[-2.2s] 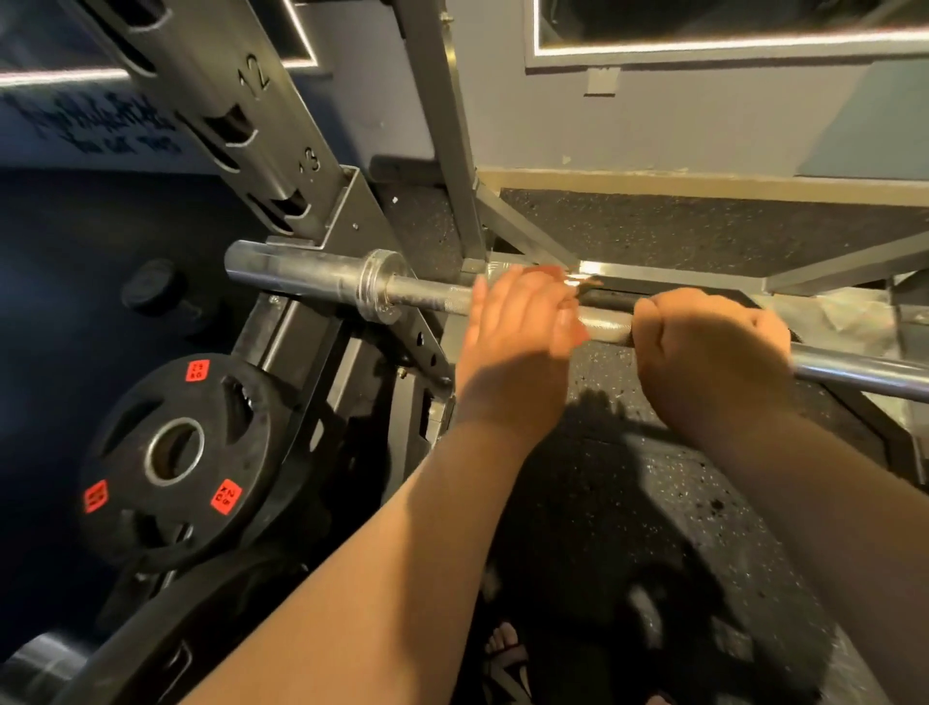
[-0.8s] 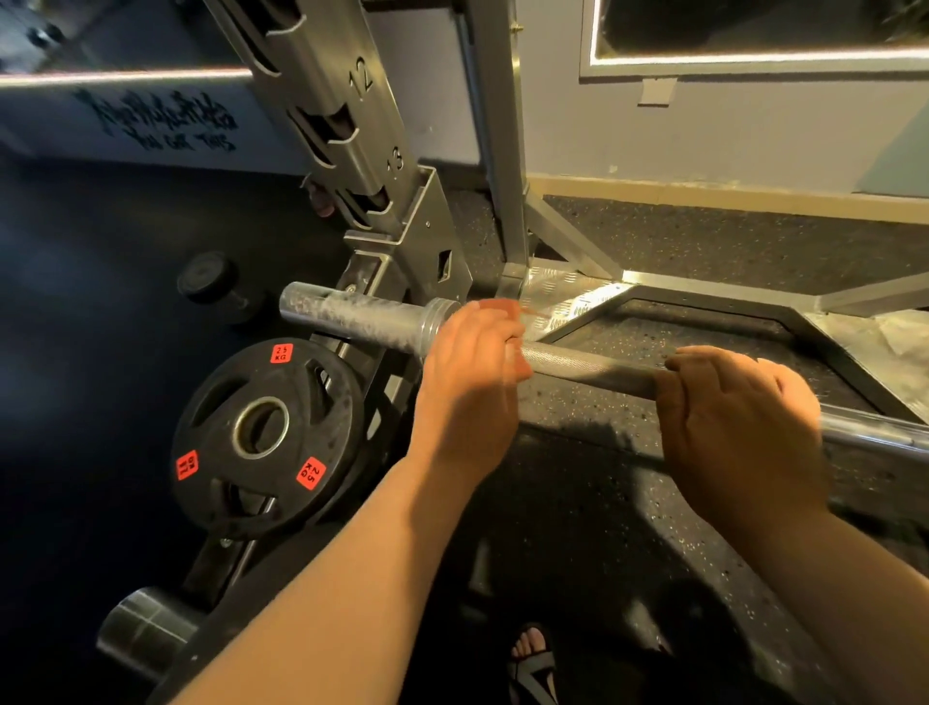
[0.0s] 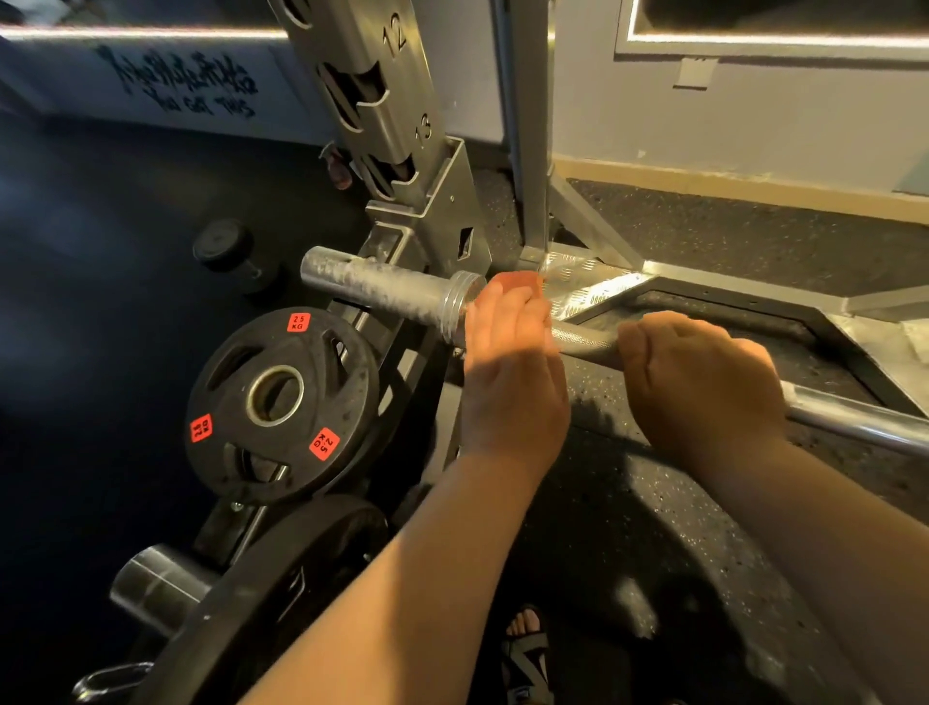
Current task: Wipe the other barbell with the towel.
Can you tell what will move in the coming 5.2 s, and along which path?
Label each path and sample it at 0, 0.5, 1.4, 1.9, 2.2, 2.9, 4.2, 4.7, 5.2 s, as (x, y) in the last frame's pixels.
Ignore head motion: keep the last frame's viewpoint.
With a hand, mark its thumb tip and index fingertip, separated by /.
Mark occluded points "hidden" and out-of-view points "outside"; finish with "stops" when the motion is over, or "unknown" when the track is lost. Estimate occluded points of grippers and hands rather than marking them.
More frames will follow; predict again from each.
small orange towel: (520, 285) (522, 303) (518, 300) (522, 301) (558, 315) (573, 317) (742, 359) (749, 357) (543, 314)
unloaded silver barbell: (595, 345) (596, 357) (596, 359) (609, 364) (610, 364) (680, 386) (649, 378) (667, 380) (660, 377)
left hand: (539, 335)/(535, 305) (528, 327)/(535, 323) (532, 323)/(538, 314) (565, 329)/(570, 326) (566, 338)/(574, 331) (593, 339)/(602, 333) (774, 425)/(761, 379) (794, 423)/(784, 402) (562, 351)/(565, 317)
right hand: (636, 321)/(645, 353) (628, 336)/(636, 363) (626, 341)/(635, 369) (624, 339)/(635, 366) (644, 370)/(648, 376) (739, 364)/(745, 387) (777, 379)/(770, 355) (824, 381)/(789, 360) (770, 371)/(750, 389)

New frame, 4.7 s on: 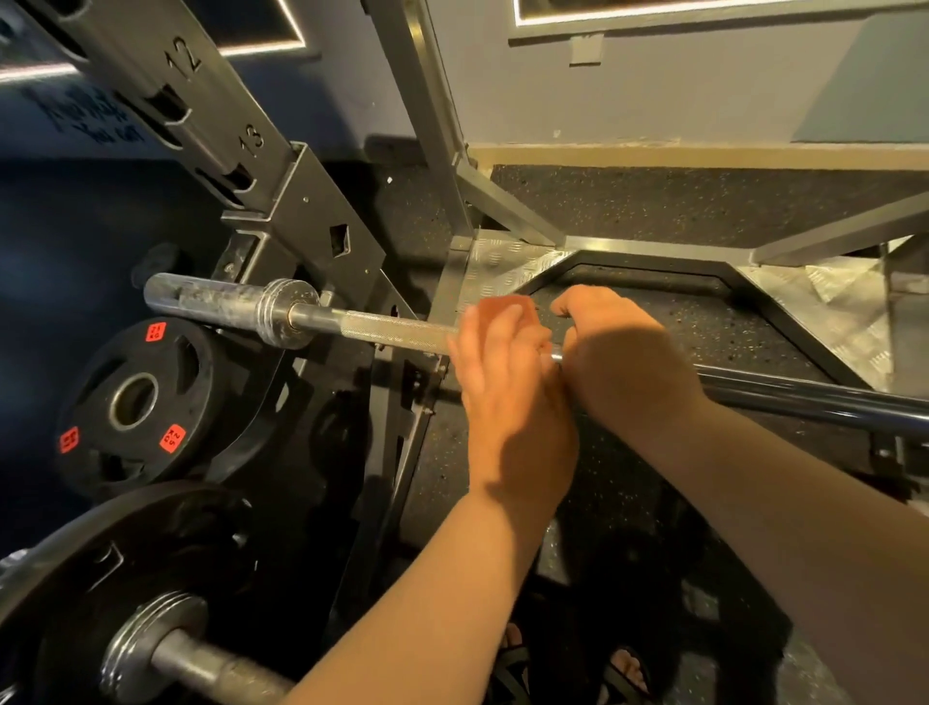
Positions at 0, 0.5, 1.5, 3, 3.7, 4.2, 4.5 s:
small orange towel: (508, 310) (346, 295) (278, 287) (266, 307) (209, 322) (206, 315) (220, 290)
unloaded silver barbell: (450, 340) (457, 339) (407, 325) (366, 335) (354, 331) (343, 326) (322, 325)
left hand: (543, 363)/(549, 346) (365, 326)/(371, 295) (256, 259)/(282, 278) (253, 294)/(269, 300) (180, 262)/(194, 278) (174, 256)/(191, 276) (213, 290)/(224, 300)
right hand: (579, 323)/(565, 309) (531, 320)/(532, 339) (354, 333)/(376, 328) (281, 323)/(301, 308) (253, 298)/(297, 281) (254, 289)/(278, 295) (232, 287)/(267, 298)

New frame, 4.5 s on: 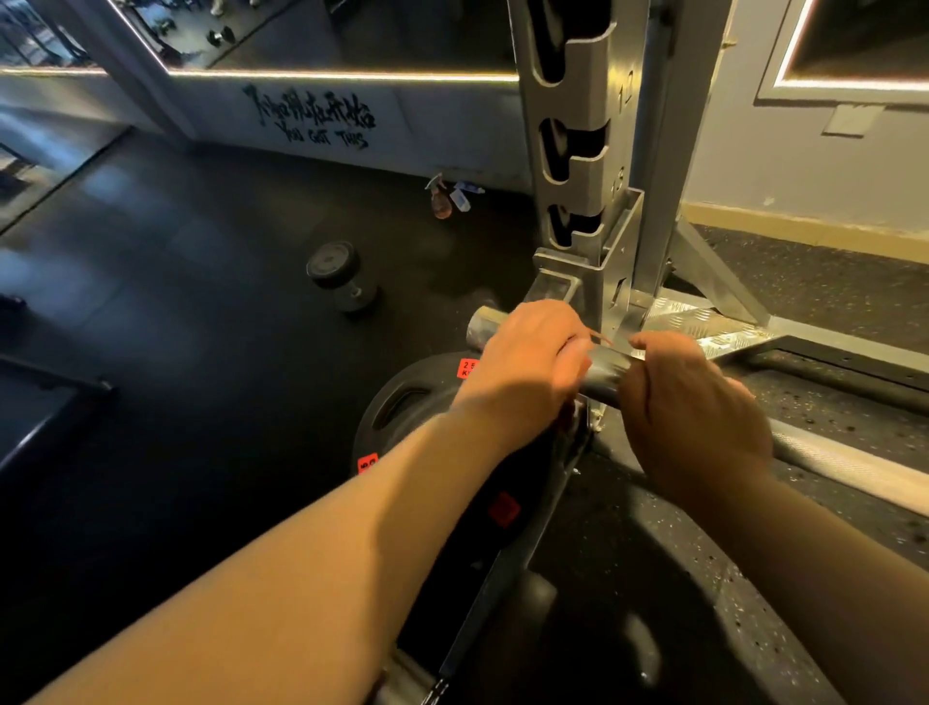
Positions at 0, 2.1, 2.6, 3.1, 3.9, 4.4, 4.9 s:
small orange towel: (584, 349) hidden hidden (546, 351) (594, 347) (606, 356) (529, 355)
unloaded silver barbell: (755, 435) (746, 428) (747, 432) (773, 436) (784, 440) (757, 431) (749, 431)
right hand: (629, 356)/(637, 370) (624, 366)/(630, 347) (619, 371)/(634, 360) (618, 382)/(634, 367) (624, 372)/(636, 360) (624, 370)/(644, 349) (621, 349)/(627, 357)

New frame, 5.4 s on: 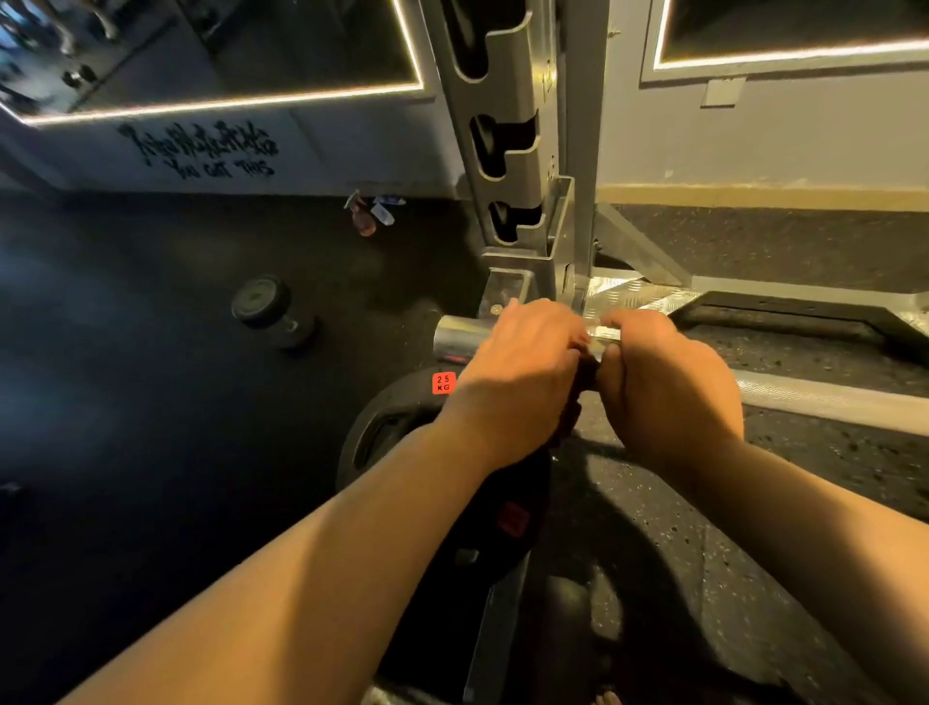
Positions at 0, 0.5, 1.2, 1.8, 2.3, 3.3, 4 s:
small orange towel: (578, 371) (589, 372) (595, 360) (607, 370) (610, 371) hidden (554, 360)
unloaded silver barbell: (748, 388) (748, 388) (798, 397) (794, 396) (789, 394) (788, 396) (777, 395)
left hand: (570, 363)/(577, 352) (587, 359)/(592, 355) (583, 391)/(594, 341) (591, 384)/(601, 338) (601, 352)/(606, 333) (594, 340)/(592, 345) (538, 356)/(552, 337)
right hand: (604, 343)/(604, 347) (600, 354)/(608, 344) (619, 375)/(638, 368) (626, 364)/(633, 344) (635, 353)/(631, 347) (632, 358)/(634, 356) (629, 375)/(642, 350)

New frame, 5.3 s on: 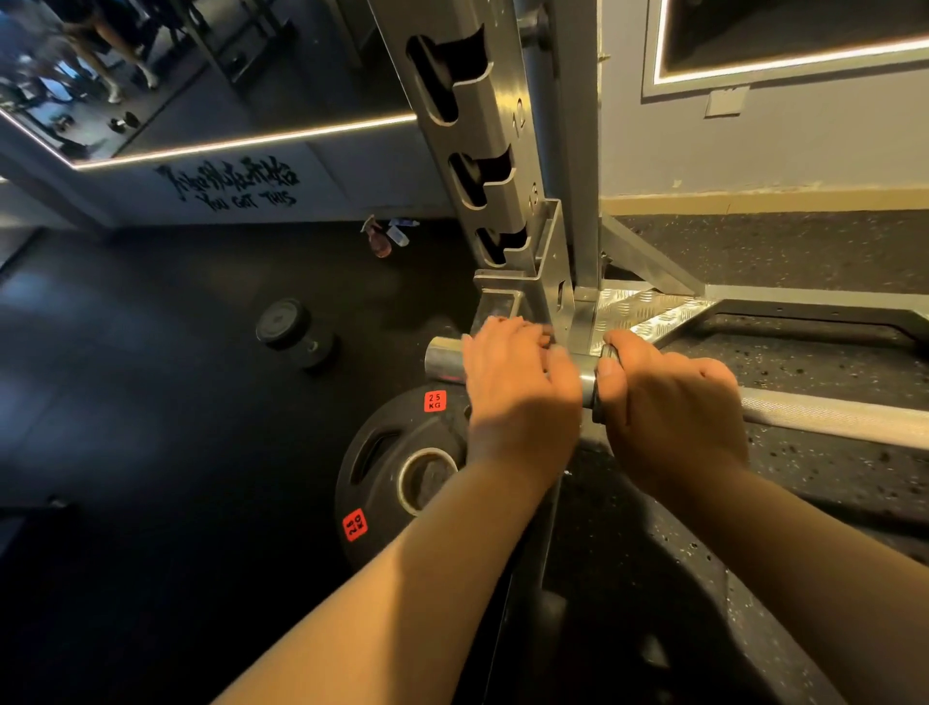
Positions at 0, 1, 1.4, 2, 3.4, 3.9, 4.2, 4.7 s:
small orange towel: (543, 340) (491, 316) (494, 378) (505, 386) (581, 397) (664, 373) (715, 357) (663, 375)
unloaded silver barbell: (752, 406) (755, 407) (751, 405) (756, 407) (818, 416) (812, 414) (827, 414) (816, 414)
left hand: (537, 352)/(544, 345) (543, 338)/(550, 348) (459, 317)/(483, 331) (475, 310)/(481, 325) (556, 334)/(582, 318) (707, 377)/(726, 349) (720, 371)/(714, 348) (638, 345)/(651, 338)
right hand: (604, 373)/(619, 366) (611, 373)/(622, 370) (614, 369)/(629, 373) (618, 363)/(627, 367) (648, 383)/(663, 374) (738, 448)/(753, 370) (719, 416)/(734, 358) (667, 435)/(670, 375)

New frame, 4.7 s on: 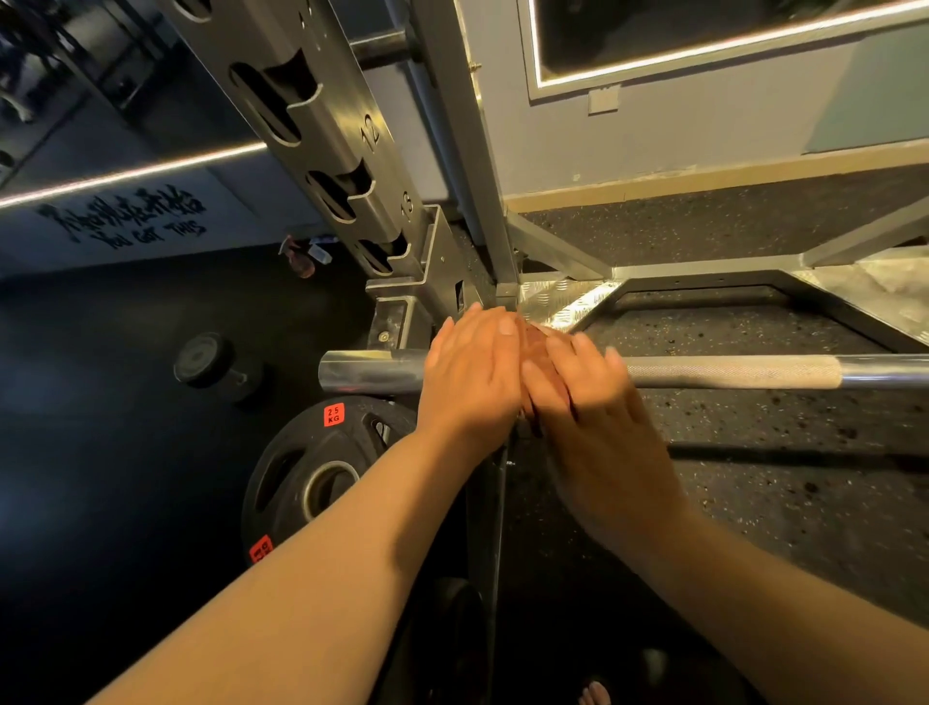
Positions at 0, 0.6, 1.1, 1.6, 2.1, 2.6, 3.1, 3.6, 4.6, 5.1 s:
small orange towel: (533, 356) (584, 363) (594, 361) (612, 324) (640, 317) (618, 320) (593, 341) (607, 334) (690, 333) (691, 335)
unloaded silver barbell: (656, 371) (660, 366) (658, 363) (661, 361) (655, 361) (656, 360) (662, 356) (664, 359) (674, 353) (671, 352)
left hand: (503, 332)/(523, 324) (495, 318)/(506, 337) (516, 303)/(510, 340) (519, 304)/(516, 338) (518, 302)/(512, 341) (519, 303)/(514, 338) (551, 322)/(548, 360) (554, 320)/(552, 370) (575, 318)/(574, 349) (574, 317)/(577, 350)
right hand: (545, 410)/(539, 355) (609, 343)/(617, 345) (606, 326)/(620, 356) (618, 336)/(617, 347) (653, 327)/(635, 341) (617, 348)/(604, 346) (609, 353)/(609, 341) (620, 353)/(611, 339) (702, 344)/(699, 337) (712, 345)/(701, 344)

